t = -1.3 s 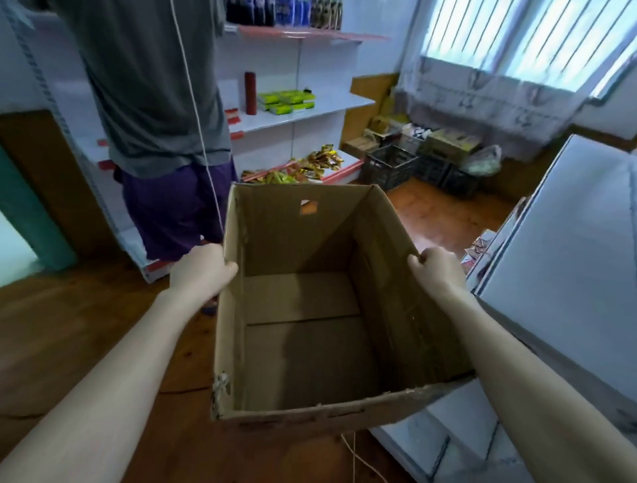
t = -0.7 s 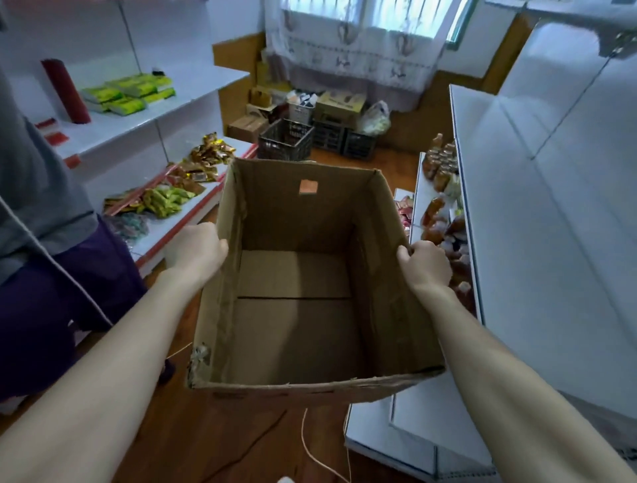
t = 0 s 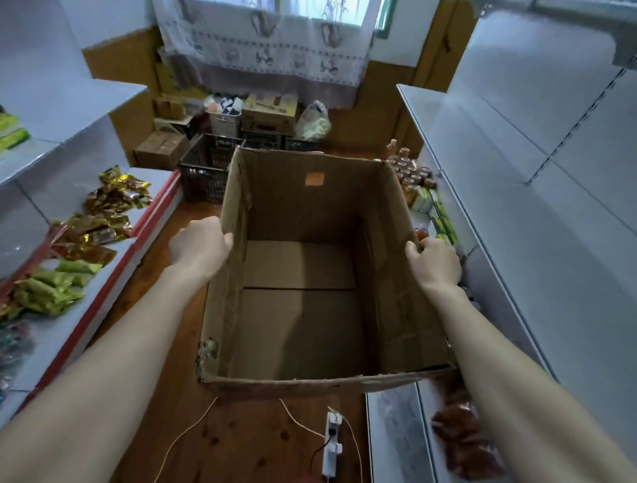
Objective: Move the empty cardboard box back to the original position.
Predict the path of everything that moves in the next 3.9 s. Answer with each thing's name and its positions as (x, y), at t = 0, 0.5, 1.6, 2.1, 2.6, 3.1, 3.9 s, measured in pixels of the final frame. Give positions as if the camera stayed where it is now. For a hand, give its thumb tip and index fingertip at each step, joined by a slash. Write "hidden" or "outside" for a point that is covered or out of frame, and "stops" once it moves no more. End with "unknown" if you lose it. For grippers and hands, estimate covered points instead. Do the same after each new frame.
empty brown cardboard box: (318, 274) (319, 184) (313, 76) (303, 61) (287, 55) (279, 60) (275, 70)
left hand: (229, 227)/(216, 233) (267, 145)/(258, 150) (285, 56)/(279, 58) (277, 48)/(272, 51) (264, 45)/(262, 48) (259, 54)/(256, 56) (256, 66)/(254, 68)
right hand: (413, 239)/(418, 252) (382, 162)/(386, 173) (347, 62)/(348, 70) (327, 48)/(329, 55) (309, 47)/(309, 52) (298, 54)/(299, 60) (293, 66)/(295, 70)

